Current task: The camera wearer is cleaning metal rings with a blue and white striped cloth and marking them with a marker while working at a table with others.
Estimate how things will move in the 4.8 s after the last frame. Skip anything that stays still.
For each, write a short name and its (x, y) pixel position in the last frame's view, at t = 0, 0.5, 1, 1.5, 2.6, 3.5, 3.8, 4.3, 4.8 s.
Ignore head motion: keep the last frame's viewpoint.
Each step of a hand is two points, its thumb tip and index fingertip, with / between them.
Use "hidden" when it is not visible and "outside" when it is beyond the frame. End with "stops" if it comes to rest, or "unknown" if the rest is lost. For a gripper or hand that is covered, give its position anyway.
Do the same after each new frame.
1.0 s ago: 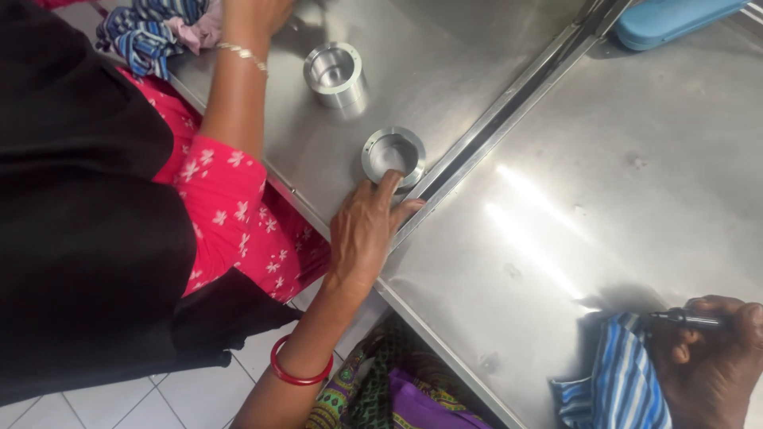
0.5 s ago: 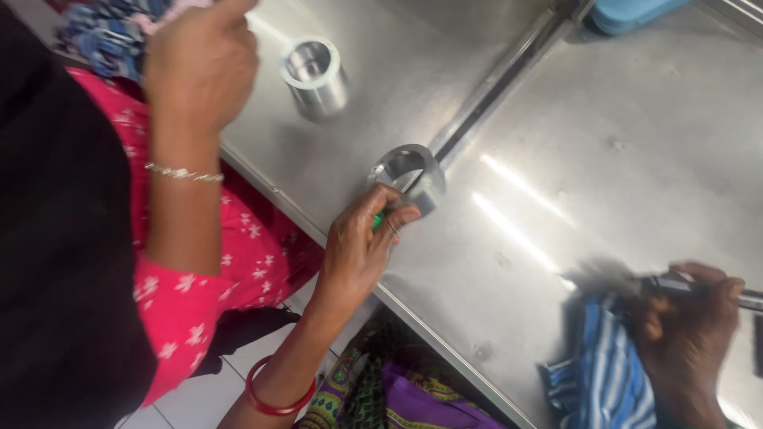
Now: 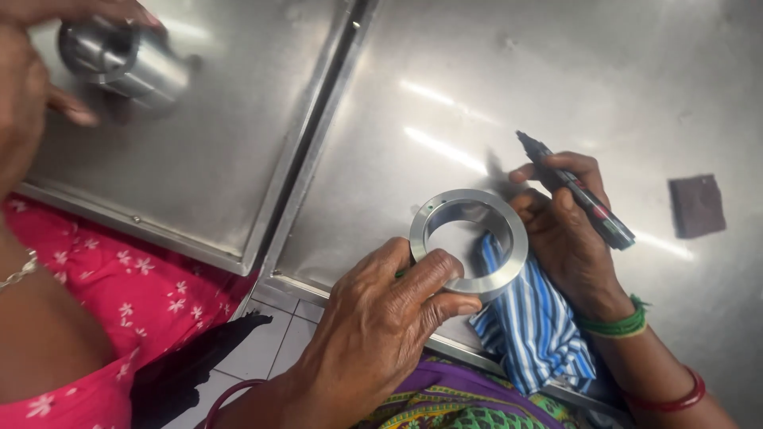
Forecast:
wide steel ring: (469, 243) (477, 259) (415, 251) (199, 113) (166, 61) stops
black marker with green end: (577, 192) (573, 212) (592, 192) (574, 192) (629, 253) (546, 216) (525, 233) (533, 222) (528, 225)
green marker cap: (402, 273) (401, 292) (357, 290) hidden (517, 240) (509, 211) (510, 206) (512, 198) (489, 185)
left hand: (471, 307)/(451, 276) (466, 319)/(467, 286) (405, 288)/(402, 293) (224, 146)/(198, 134) (548, 246)/(587, 201) (528, 166)/(558, 172) (504, 146)/(557, 191) (502, 151)/(569, 200) (489, 171)/(512, 214)
right hand: (565, 193)/(550, 162) (569, 209)/(553, 188) (582, 196)/(561, 183) (567, 201)/(546, 187) (693, 240)/(635, 244) (558, 227)/(547, 221) (533, 235)/(510, 250) (550, 227)/(520, 237) (517, 253)/(517, 242)

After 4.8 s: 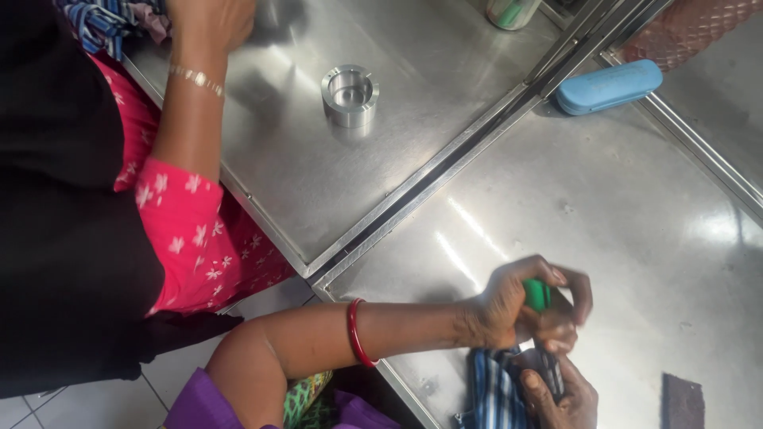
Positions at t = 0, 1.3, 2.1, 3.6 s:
shiny steel ring: hidden (471, 181) (467, 198) (527, 332)
black marker with green end: (547, 352) (460, 273) stops
green marker cap: (536, 296) (456, 322) stops
left hand: (560, 277)/(568, 318) (441, 223)/(452, 187) (463, 229)/(474, 214) (511, 374)/(549, 294)
right hand: (530, 370)/(531, 362) (555, 327)/(556, 314) (553, 355)/(548, 341) (572, 384)/(574, 379)

